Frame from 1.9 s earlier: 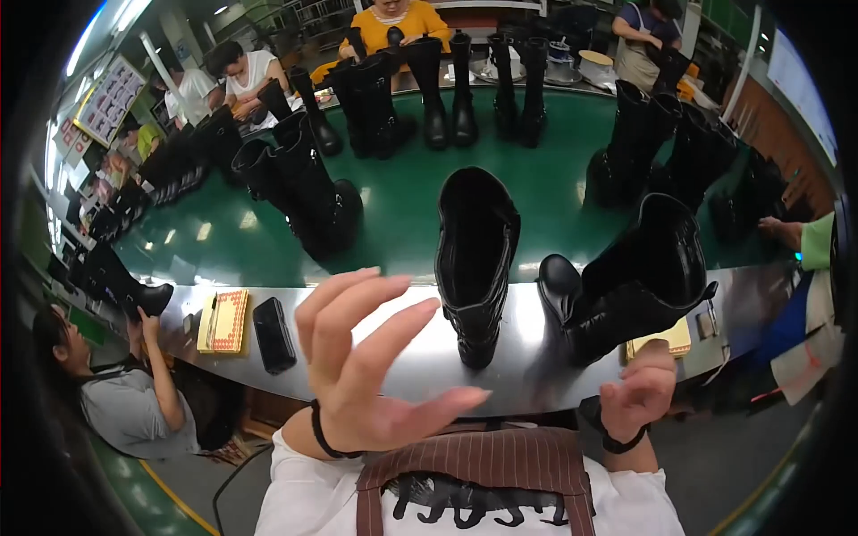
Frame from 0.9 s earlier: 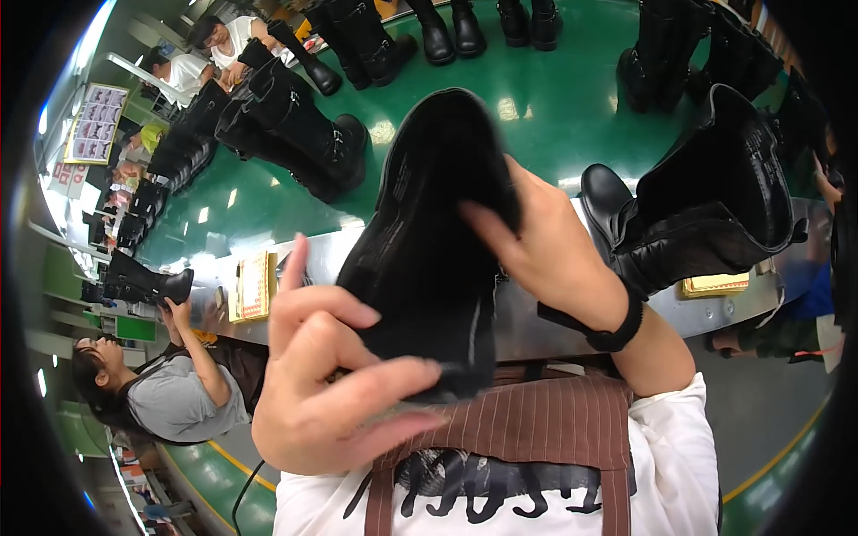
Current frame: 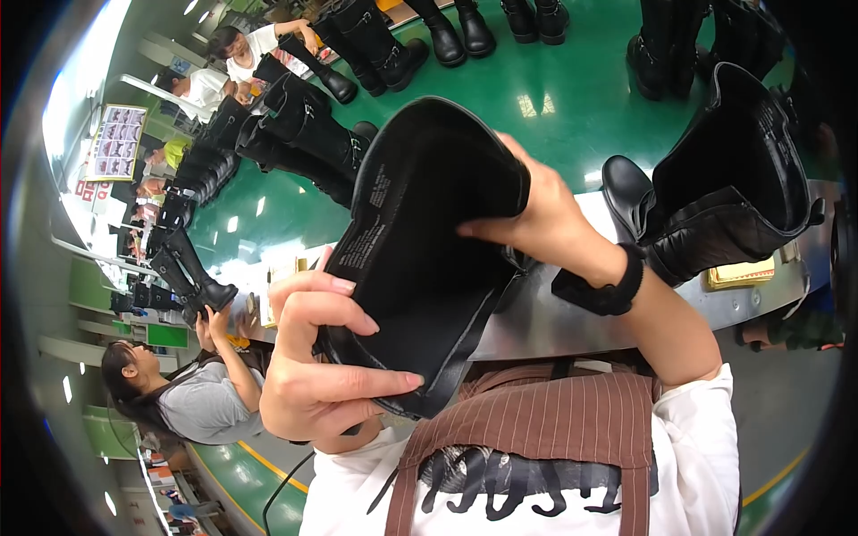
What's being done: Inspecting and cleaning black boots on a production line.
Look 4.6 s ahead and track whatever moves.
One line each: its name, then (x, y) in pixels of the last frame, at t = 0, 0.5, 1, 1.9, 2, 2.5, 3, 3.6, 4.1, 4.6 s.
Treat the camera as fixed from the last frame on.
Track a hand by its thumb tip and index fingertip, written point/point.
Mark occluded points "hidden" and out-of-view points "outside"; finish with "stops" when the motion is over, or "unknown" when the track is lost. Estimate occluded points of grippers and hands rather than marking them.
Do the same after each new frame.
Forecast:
tall black buckled boot: (429, 261) (425, 252) (435, 254) (437, 221) (437, 218) (438, 218) (445, 222) stops
tall black buckled boot: (717, 188) (717, 188) (717, 188) (717, 188) (717, 188) (717, 188) (717, 199) (705, 189) (725, 173) (685, 205)
left hand: (377, 401)/(409, 373) (384, 394)/(402, 357) (391, 392)/(420, 359) (519, 302)/(504, 277) (512, 297)/(501, 280) (509, 288)/(460, 256) (687, 190)/(664, 130) (649, 281)/(640, 287) (731, 262)/(725, 291) (498, 328)/(478, 299)
right hand: (470, 224)/(476, 137) (472, 243)/(460, 204) (487, 248)/(463, 196) (530, 280)/(539, 292) (525, 273)/(538, 295) (742, 368)/(829, 293) (746, 288)/(784, 299) (666, 287)/(682, 241) (652, 282)/(663, 244) (639, 303)/(643, 245)

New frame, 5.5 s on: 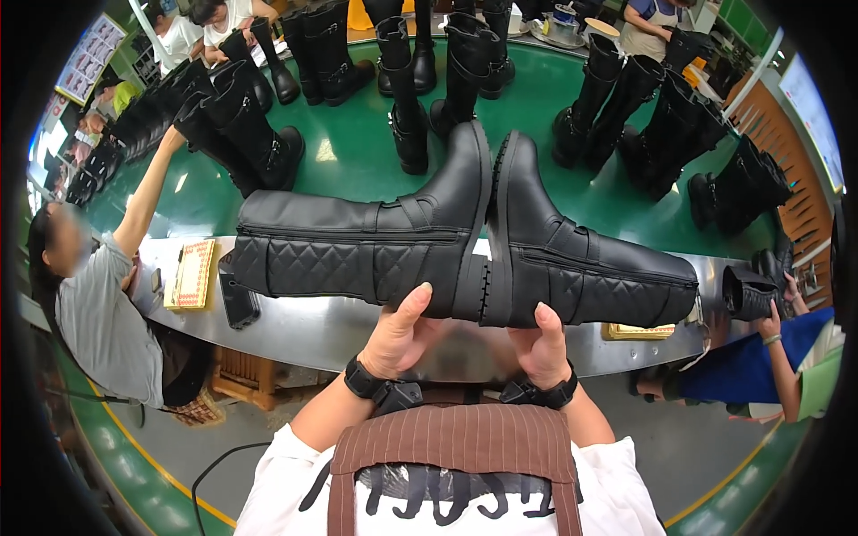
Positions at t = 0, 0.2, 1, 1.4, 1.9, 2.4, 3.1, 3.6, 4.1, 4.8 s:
tall black buckled boot: (375, 248) (374, 246) (442, 321) (451, 227) (444, 229) (448, 244) (473, 186) (462, 191) (469, 245) (506, 302)
tall black buckled boot: (583, 261) (586, 260) (567, 328) (534, 240) (550, 245) (576, 263) (588, 269) (598, 275) (588, 268) (588, 301)
left hand: (422, 285)/(451, 265) (424, 291)/(451, 269) (466, 315)/(449, 279) (474, 328)/(455, 291) (442, 341)/(446, 317) (467, 340)/(465, 310) (436, 181)/(419, 107) (426, 186)/(415, 121) (435, 275)/(433, 262) (445, 219)/(443, 185)
right hand: (539, 308)/(514, 275) (536, 319)/(514, 280) (488, 340)/(503, 306) (490, 338)/(512, 291) (623, 174)/(636, 201) (639, 180)/(636, 224) (653, 187)/(659, 226) (668, 185)/(662, 228) (545, 312)/(542, 292) (571, 230)/(562, 193)

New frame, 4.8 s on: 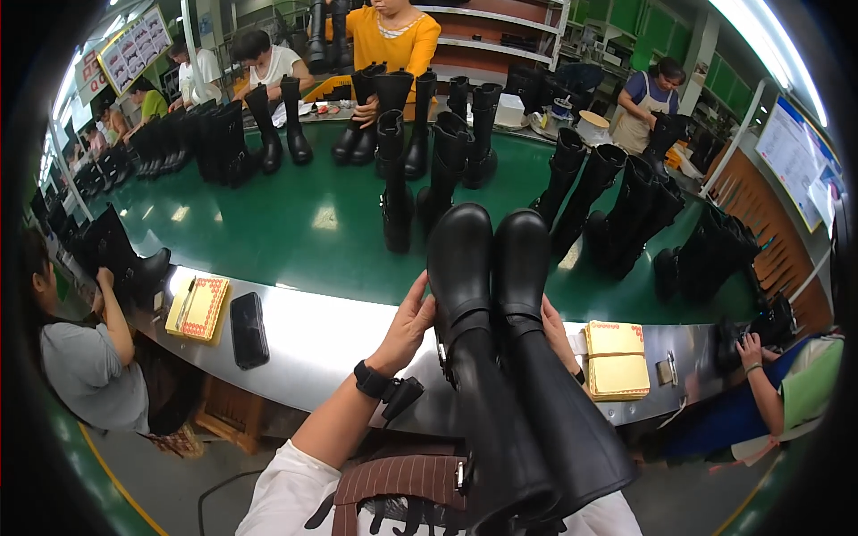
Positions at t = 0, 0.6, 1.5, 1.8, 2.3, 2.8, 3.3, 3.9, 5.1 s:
tall black buckled boot: (476, 362) (507, 404) (552, 288) (486, 249) (461, 243) (459, 240) (495, 285) (548, 388) (539, 106)
tall black buckled boot: (552, 368) (576, 394) (670, 258) (589, 248) (540, 240) (542, 248) (574, 316) (572, 446) (521, 111)
left hand: (431, 294)/(432, 266) (446, 283)/(460, 299) (446, 327)/(481, 328) (427, 321)/(464, 320) (410, 318)/(447, 313) (415, 323)/(445, 315) (436, 328)/(471, 324) (467, 371)/(492, 379) (386, 311)/(409, 313)
right hand: (535, 307)/(530, 277) (517, 332)/(512, 310) (558, 344)/(533, 333) (561, 338)/(537, 324) (562, 333)/(536, 319) (556, 336)/(531, 322) (551, 373)/(616, 305) (634, 374)/(624, 318) (548, 87)/(562, 86)

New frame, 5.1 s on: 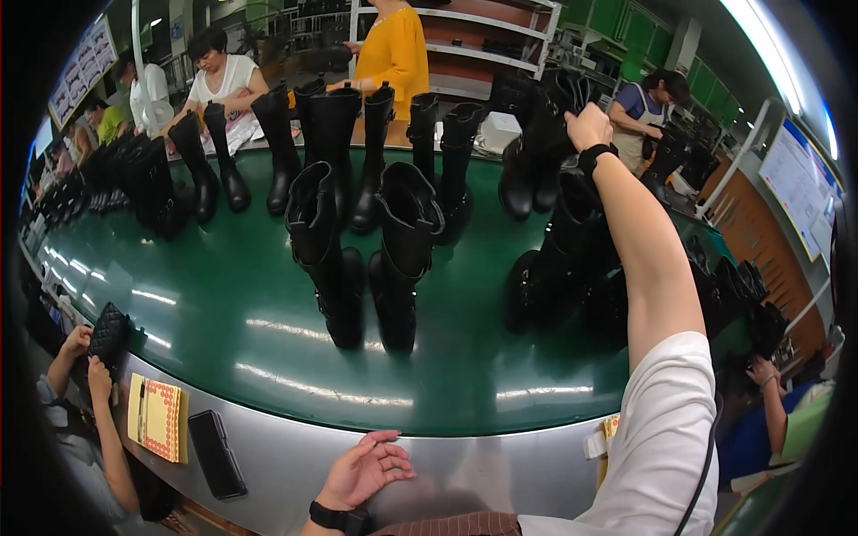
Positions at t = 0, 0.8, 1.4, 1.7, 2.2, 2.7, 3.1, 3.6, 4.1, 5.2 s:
tall black buckled boot: (556, 145) (539, 182) (539, 182) (539, 182) (539, 182) (539, 182) (539, 182) hidden hidden hidden
tall black buckled boot: (531, 150) (509, 182) (509, 182) (509, 182) (509, 182) (509, 182) (506, 154) (547, 271) (592, 415) (557, 412)
tall black buckled boot: (552, 255) (552, 255) (552, 255) (552, 255) (490, 272) (421, 274) stops
tall black buckled boot: (597, 275) (597, 275) (597, 275) (597, 275) (528, 275) (475, 259) stops
small whitish cleaning eraser: (597, 444) (597, 444) (597, 444) (597, 444) (597, 444) (597, 444) (597, 444) (597, 444) (597, 444) (550, 500)
left hand: (369, 440)/(397, 437) (382, 442)/(403, 436) (389, 438)/(406, 433) (390, 438)/(407, 433) (394, 437)/(411, 433) (388, 440)/(407, 437) (383, 444)/(406, 440) (391, 435)/(413, 434) (499, 442)/(555, 439) (489, 431)/(510, 419)
right hand: (565, 117)/(581, 115) (587, 143)/(597, 132) (581, 276)/(605, 237) (580, 247)/(599, 190) (494, 242)/(506, 212) (551, 197)/(547, 216) (499, 220)/(495, 233) (558, 313)/(554, 327) (572, 507)/(548, 520) (554, 501)/(563, 500)

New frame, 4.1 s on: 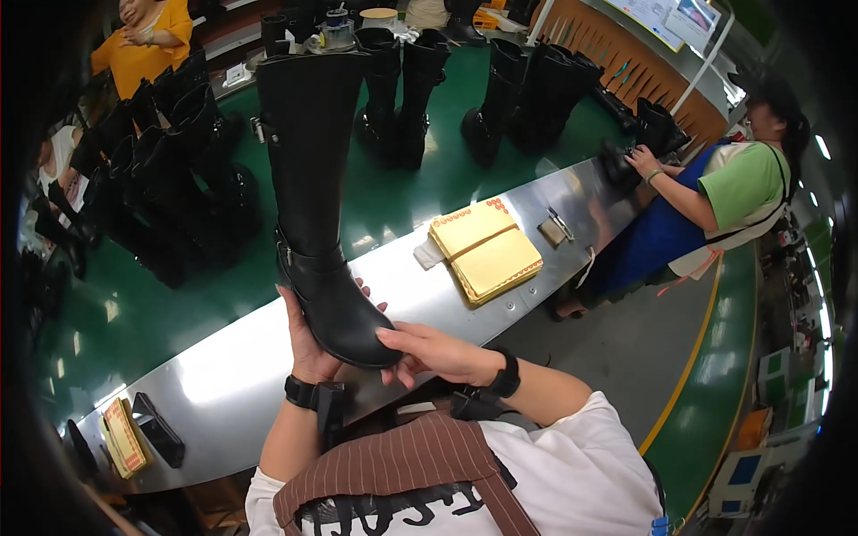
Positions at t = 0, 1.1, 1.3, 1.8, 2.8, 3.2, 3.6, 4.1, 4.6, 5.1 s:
tall black buckled boot: (315, 214) (298, 230) (300, 233) (303, 243) (303, 243) (308, 244) (304, 248) (312, 243) (298, 247) (300, 244)
small whitish cleaning eraser: (428, 253) (365, 329) (353, 331) (355, 337) (429, 321) (381, 335) (349, 340) (334, 329) (349, 333) (364, 337)
left hand: (272, 283)/(340, 264) (279, 282)/(308, 268) (280, 282)/(306, 268) (293, 278)/(305, 267) (279, 281)/(306, 269) (293, 278)/(306, 266) (296, 277)/(306, 267) (301, 272)/(309, 269) (283, 274)/(305, 266) (281, 274)/(310, 267)
right hand: (385, 328)/(381, 355) (380, 331)/(390, 328) (367, 330)/(378, 326) (370, 336)/(378, 329) (426, 324)/(424, 302) (386, 331)/(387, 317) (355, 340)/(356, 331) (346, 331)/(352, 326) (395, 334)/(400, 326) (368, 337)/(368, 329)

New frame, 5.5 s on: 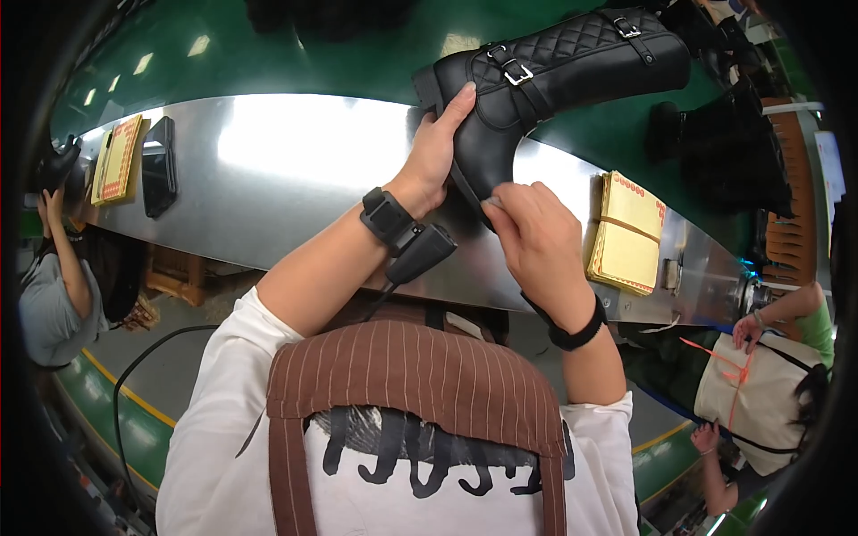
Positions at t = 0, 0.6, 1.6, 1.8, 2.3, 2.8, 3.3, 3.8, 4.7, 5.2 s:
tall black buckled boot: (543, 83) (511, 50) (390, 54) (348, 217) (336, 270) (349, 299) (358, 302) (365, 308) (372, 315) (376, 319)
small whitish cleaning eraser: (492, 202) (564, 229) hidden hidden (565, 228) (555, 214) (549, 187) (557, 154) (570, 178) (571, 170)
left hand: (467, 84)/(490, 102) (425, 67)/(491, 84) (409, 72)/(466, 95) (512, 130)/(516, 115) (482, 174)/(470, 124) (511, 202)/(492, 124) (519, 212)/(499, 125) (521, 216)/(502, 128) unknown
right hand: (493, 208)/(502, 202) (560, 227)/(576, 213) (570, 129)/(540, 114) (517, 122)/(501, 110) (551, 233)/(578, 217) (550, 201)/(556, 211) (547, 179)/(563, 201) (556, 170)/(570, 192) (568, 190)/(579, 188) (567, 175)/(581, 184)

